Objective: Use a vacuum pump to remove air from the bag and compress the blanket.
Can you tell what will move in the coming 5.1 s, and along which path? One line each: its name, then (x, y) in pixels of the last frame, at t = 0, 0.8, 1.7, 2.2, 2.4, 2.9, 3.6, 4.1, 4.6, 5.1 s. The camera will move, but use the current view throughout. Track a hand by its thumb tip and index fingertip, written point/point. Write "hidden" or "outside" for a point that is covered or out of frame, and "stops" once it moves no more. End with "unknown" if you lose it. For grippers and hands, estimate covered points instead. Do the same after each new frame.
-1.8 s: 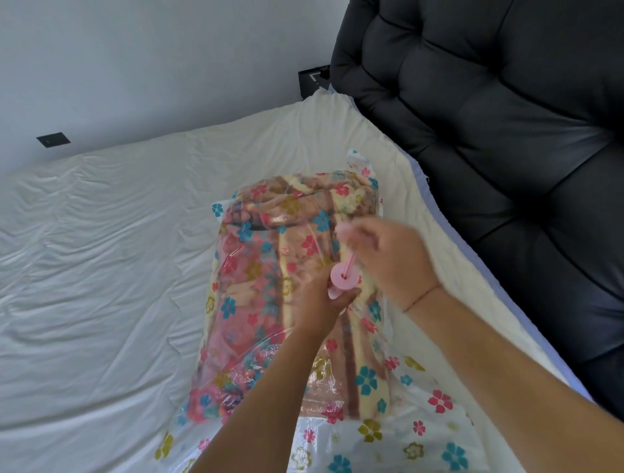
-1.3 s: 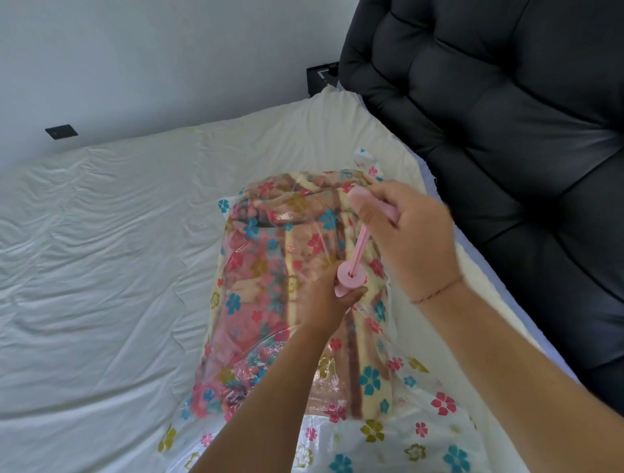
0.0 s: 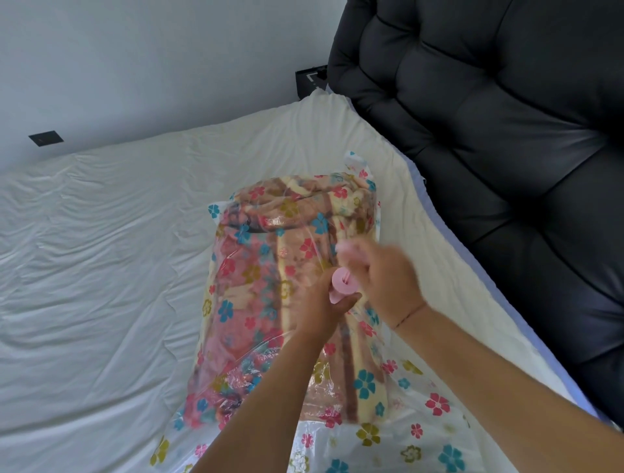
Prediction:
right hand: (336, 257)/(345, 255) (341, 258)/(347, 258) (340, 267)/(337, 259) (347, 233)/(347, 230) (340, 255)/(339, 249) (331, 272)/(328, 282) (346, 235)/(341, 245) (339, 258)/(336, 268) (331, 267)/(331, 279) (332, 271)/(330, 279)

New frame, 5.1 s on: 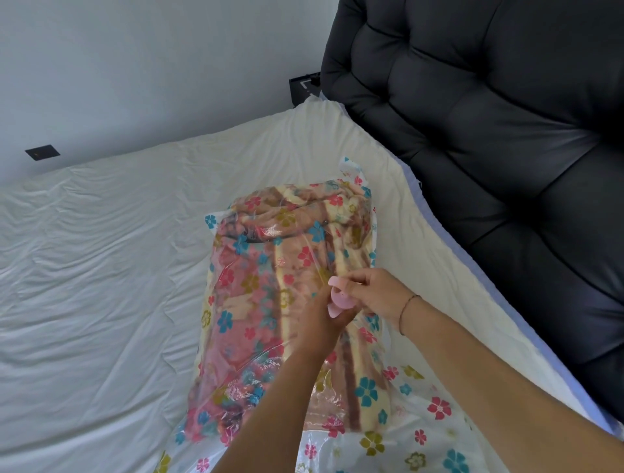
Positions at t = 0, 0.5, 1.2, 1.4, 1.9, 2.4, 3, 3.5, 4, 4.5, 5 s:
pink hand vacuum pump: (342, 298) (342, 293) (342, 289) (339, 290) (342, 286) (343, 288) (342, 288) (341, 289) (335, 285) stops
right hand: (328, 280)/(326, 288) (330, 263)/(330, 276) (329, 260)/(326, 267) (326, 266)/(327, 277) (336, 251)/(335, 262) (341, 244)/(340, 258) (348, 224)/(341, 234) (343, 223)/(339, 234) (334, 219)/(329, 232) (330, 236)/(330, 248) (328, 247)/(331, 255)

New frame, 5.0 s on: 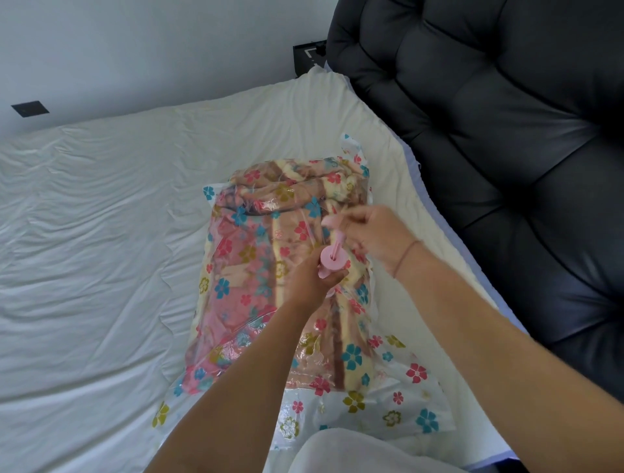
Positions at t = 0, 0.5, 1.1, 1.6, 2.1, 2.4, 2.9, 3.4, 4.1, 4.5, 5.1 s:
right hand: (327, 220)/(328, 228) (321, 232)/(323, 241) (327, 227)/(329, 240) (323, 231)/(327, 245) (327, 227)/(329, 236) (326, 234)/(329, 243) (320, 245)/(326, 253) (318, 249)/(324, 257) (338, 196)/(333, 206) (327, 212)/(329, 225) (329, 182)/(326, 194)

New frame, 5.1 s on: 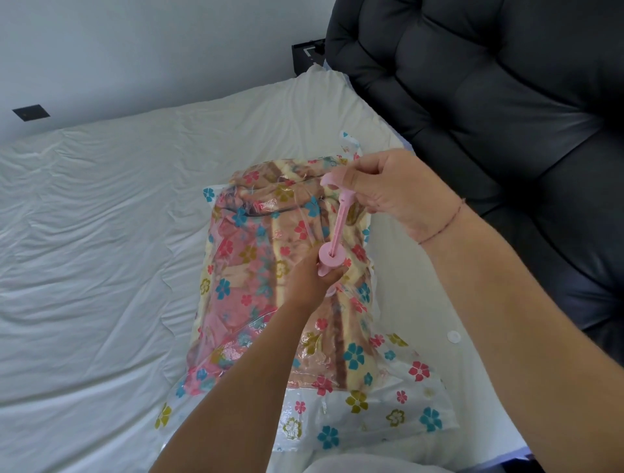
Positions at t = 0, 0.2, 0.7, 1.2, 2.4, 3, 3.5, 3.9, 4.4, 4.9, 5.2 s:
pink hand vacuum pump: (332, 254) (334, 262) (339, 263) (339, 263) (338, 265) (343, 276) (341, 268) (339, 272) (338, 272) (339, 267) (336, 265)
left hand: (347, 269)/(336, 248) (348, 274)/(338, 255) (352, 276)/(343, 257) (351, 275)/(341, 256) (351, 278)/(342, 259) (357, 280)/(346, 264) (354, 279)/(344, 260) stops
right hand: (328, 179)/(325, 191) (320, 240)/(327, 254) (324, 245)/(332, 258) (328, 232)/(333, 245) (328, 222)/(330, 234) (324, 254)/(332, 264) (324, 250)/(331, 258) (321, 256)/(329, 265) (323, 251)/(329, 259) (326, 244)/(328, 254) (330, 232)/(329, 239)

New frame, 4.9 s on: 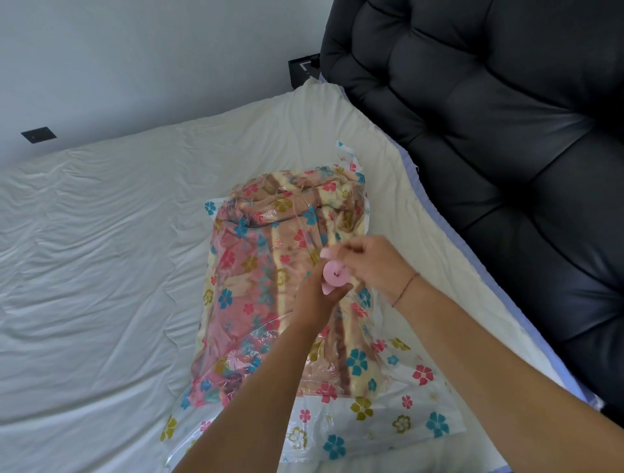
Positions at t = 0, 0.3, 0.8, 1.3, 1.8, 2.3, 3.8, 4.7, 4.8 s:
right hand: (321, 250)/(325, 260) (325, 238)/(324, 246) (319, 262)/(321, 268) (321, 257)/(324, 264) (320, 260)/(326, 265) (323, 250)/(327, 254) (334, 200)/(334, 211) (337, 203)/(335, 219) (327, 226)/(330, 239)

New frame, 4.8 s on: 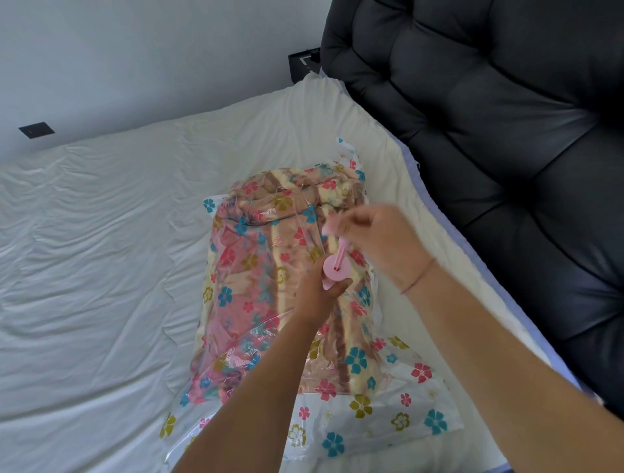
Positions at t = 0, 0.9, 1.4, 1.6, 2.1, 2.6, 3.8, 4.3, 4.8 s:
right hand: (326, 223)/(329, 236) (318, 217)/(322, 234) (317, 220)/(323, 238) (317, 260)/(328, 272) (318, 254)/(327, 264) (318, 249)/(326, 258) (319, 241)/(327, 249) (320, 246)/(326, 254) (319, 256)/(325, 262)

